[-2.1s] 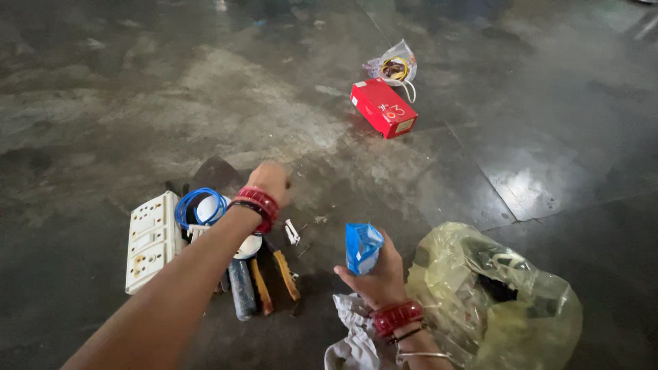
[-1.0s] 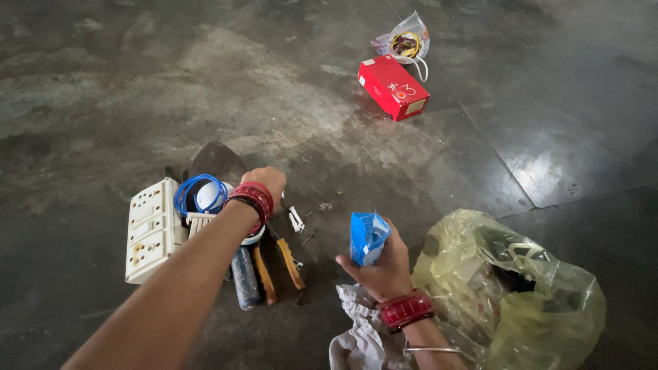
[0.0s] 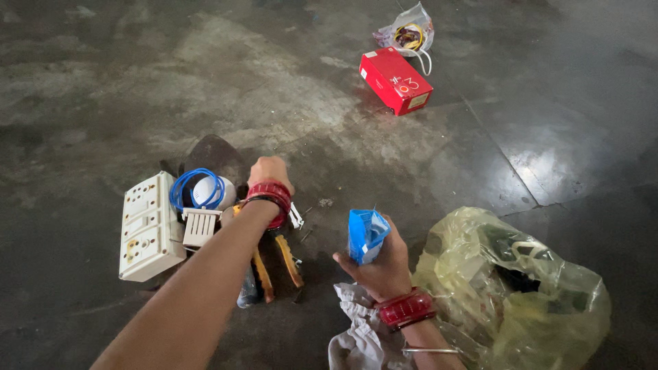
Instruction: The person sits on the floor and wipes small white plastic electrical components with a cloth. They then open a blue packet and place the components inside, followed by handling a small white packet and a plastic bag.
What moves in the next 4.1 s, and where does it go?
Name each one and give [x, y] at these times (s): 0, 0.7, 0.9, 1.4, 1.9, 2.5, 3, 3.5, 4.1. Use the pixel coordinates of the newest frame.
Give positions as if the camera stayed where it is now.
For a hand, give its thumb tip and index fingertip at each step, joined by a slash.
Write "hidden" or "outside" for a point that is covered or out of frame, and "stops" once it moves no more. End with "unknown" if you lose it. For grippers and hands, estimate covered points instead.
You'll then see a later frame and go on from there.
blue plastic packet: [367, 235] [356, 244] [359, 235] [363, 235] [362, 236] [356, 246] [363, 235] [370, 235] [370, 234]
bunch of white wall plugs: [296, 216] hidden hidden hidden [316, 184] hidden hidden hidden hidden
left hand: [284, 186]/[279, 175] [365, 217]/[368, 201] [356, 191]/[365, 183] [297, 218]/[297, 212] [317, 194]/[315, 187] [356, 215]/[344, 199] [338, 193]/[344, 184] [308, 254]/[305, 244] [281, 156]/[286, 161]

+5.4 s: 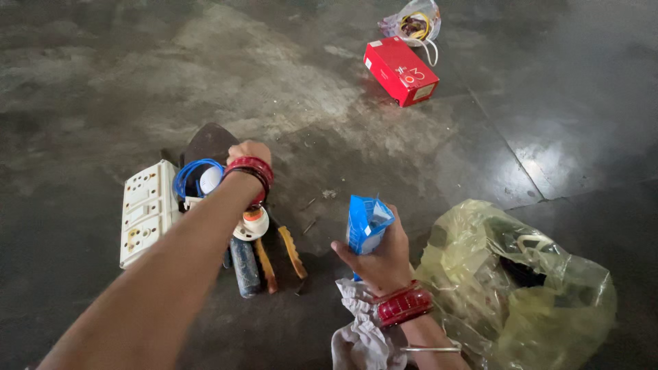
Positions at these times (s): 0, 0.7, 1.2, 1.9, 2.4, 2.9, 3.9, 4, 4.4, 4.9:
blue plastic packet: [368, 224] [363, 227] [363, 227] [361, 225] [350, 255] [351, 218] [105, 178] [121, 187] [107, 212] [107, 212]
white wiping cloth: [365, 331] [365, 331] [365, 331] [365, 331] [365, 331] [365, 331] [365, 331] [365, 331] [380, 339] [486, 281]
small white wall plug: hidden hidden [270, 188] [351, 172] hidden hidden hidden hidden hidden hidden
left hand: [257, 149]/[256, 157] [258, 156]/[251, 157] [262, 168]/[258, 164] [341, 157]/[344, 148] [394, 214]/[391, 202] [336, 194]/[360, 171] [119, 198]/[91, 201] [138, 210]/[110, 208] [187, 174]/[152, 138] [358, 225]/[373, 219]
right hand: [335, 245]/[364, 213] [329, 245]/[359, 212] [329, 246]/[359, 212] [330, 244]/[359, 210] [319, 244]/[351, 199] [360, 218]/[374, 188] [370, 204]/[374, 189] [372, 215]/[372, 205] [380, 306]/[391, 261] [486, 242]/[479, 226]

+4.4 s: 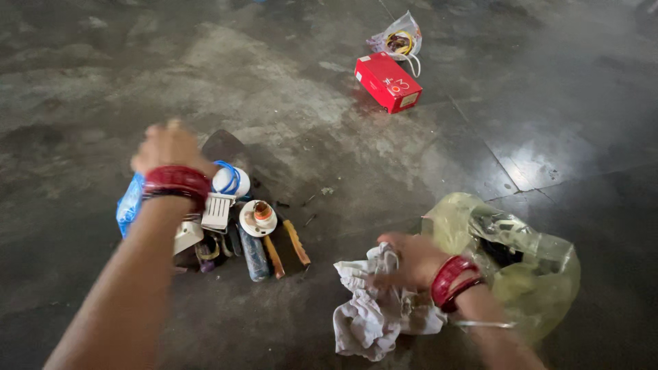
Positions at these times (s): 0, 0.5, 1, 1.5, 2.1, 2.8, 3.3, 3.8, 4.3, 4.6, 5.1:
white wiping cloth: [380, 302] [470, 251] [479, 263] [355, 324] [373, 315] stops
white plastic bag with red print: [429, 321] [429, 321] [432, 268] [371, 209] [376, 209] [376, 234] [378, 240] [372, 228] [363, 226] [377, 220] [373, 210]
left hand: [206, 168]/[176, 137] [358, 216]/[371, 210] [406, 255]/[407, 249] [344, 188]/[349, 175] [347, 212]/[334, 210] [314, 201]/[310, 196] [284, 209]/[284, 198] [308, 211]/[305, 204] [317, 223]/[311, 210] [341, 177]/[340, 173] [363, 223]/[368, 208]
right hand: [380, 283]/[389, 246] [472, 225]/[465, 211] [486, 243]/[474, 226] [370, 333]/[355, 300] [403, 214]/[397, 213] [407, 226]/[411, 219] [406, 224]/[420, 226] [400, 217]/[417, 202] [395, 215]/[402, 202] [413, 208]/[414, 195] [395, 207]/[392, 198]

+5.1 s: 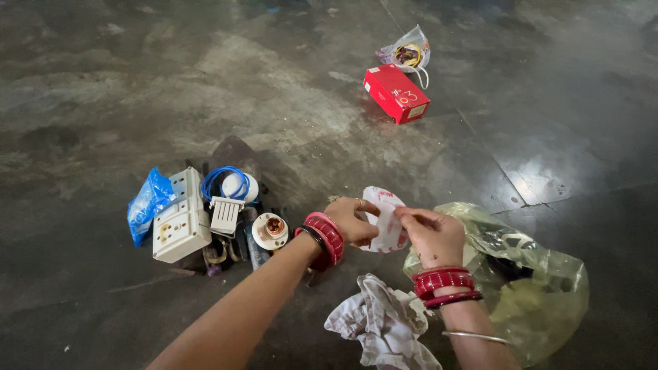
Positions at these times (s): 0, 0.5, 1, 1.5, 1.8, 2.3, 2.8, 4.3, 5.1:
white plastic bag with red print: [383, 219] [385, 216] [377, 249] [383, 233] [389, 221] [385, 225] [375, 241] [130, 189] [141, 222]
left hand: [372, 231]/[376, 216] [373, 213]/[372, 223] [400, 207]/[392, 203] [388, 214]/[395, 199] [341, 223]/[341, 220] [320, 262]/[318, 257] [384, 216]/[383, 209] [164, 179]/[121, 192] [363, 225]/[346, 197]
right hand: [405, 216]/[401, 207] [391, 222]/[406, 206] [379, 227]/[386, 214] [374, 232]/[389, 209] [388, 230]/[409, 205] [384, 240]/[402, 210] [371, 240]/[384, 208] [492, 244]/[494, 241] [490, 252]/[500, 243]

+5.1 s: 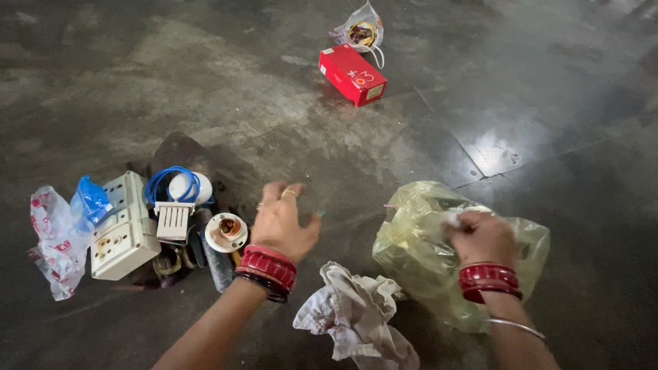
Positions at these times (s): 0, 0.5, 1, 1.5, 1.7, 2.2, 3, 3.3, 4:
small clear zip pouch: [452, 219] [355, 204] [353, 215] [349, 222] [348, 218] [338, 195] [339, 191] [343, 204] [354, 208]
white rectangular plastic piece: hidden [356, 215] [350, 227] [342, 227] [343, 223] hidden hidden hidden hidden
left hand: [318, 217]/[299, 189] [340, 209]/[346, 195] [342, 219]/[346, 205] [330, 229]/[342, 212] [333, 221]/[334, 198] [343, 205]/[347, 200] [337, 204]/[342, 201] [336, 209]/[336, 205] [345, 211]/[348, 204]
right hand: [447, 230]/[456, 220] [368, 233]/[367, 224] [368, 212]/[369, 200] [371, 214]/[365, 206] [368, 215]/[365, 208] [356, 210]/[355, 199] [351, 209]/[352, 201] [353, 209]/[352, 203] [359, 215]/[359, 202]

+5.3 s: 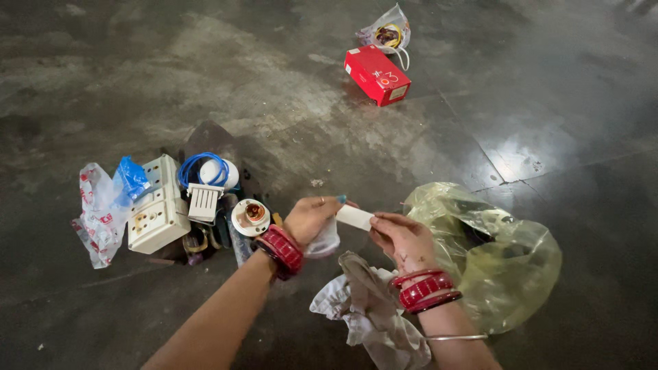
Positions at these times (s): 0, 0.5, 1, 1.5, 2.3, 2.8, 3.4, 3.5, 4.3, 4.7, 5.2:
white wiping cloth: [367, 309] [356, 306] [345, 255] [377, 217] [373, 223] [382, 231] [378, 231] [377, 233] [370, 226] [356, 268] [353, 274]
small clear zip pouch: [323, 239] [310, 212] hidden hidden hidden [347, 218] [345, 222] [344, 223] [341, 229] [325, 202] [347, 223]
white rectangular plastic piece: [355, 217] [322, 203] hidden hidden hidden [369, 193] [364, 192] [363, 192] [355, 191] [325, 180] [346, 191]
left hand: [338, 202]/[350, 207] [302, 197]/[301, 195] [347, 228]/[352, 226] [362, 215]/[366, 210] [357, 206]/[355, 199] [360, 201]/[365, 188] [359, 207]/[363, 211] [359, 200]/[366, 195] [353, 192]/[357, 183] [324, 176]/[323, 175] [344, 193]/[339, 185]
right hand: [377, 218]/[376, 215] [371, 315]/[346, 281] [344, 251]/[348, 217] [391, 198]/[376, 197] [380, 208]/[382, 213] [405, 203]/[392, 200] [388, 214]/[390, 207] [401, 207]/[394, 205] [362, 216]/[368, 209] [344, 264]/[358, 212] [349, 217]/[349, 202]

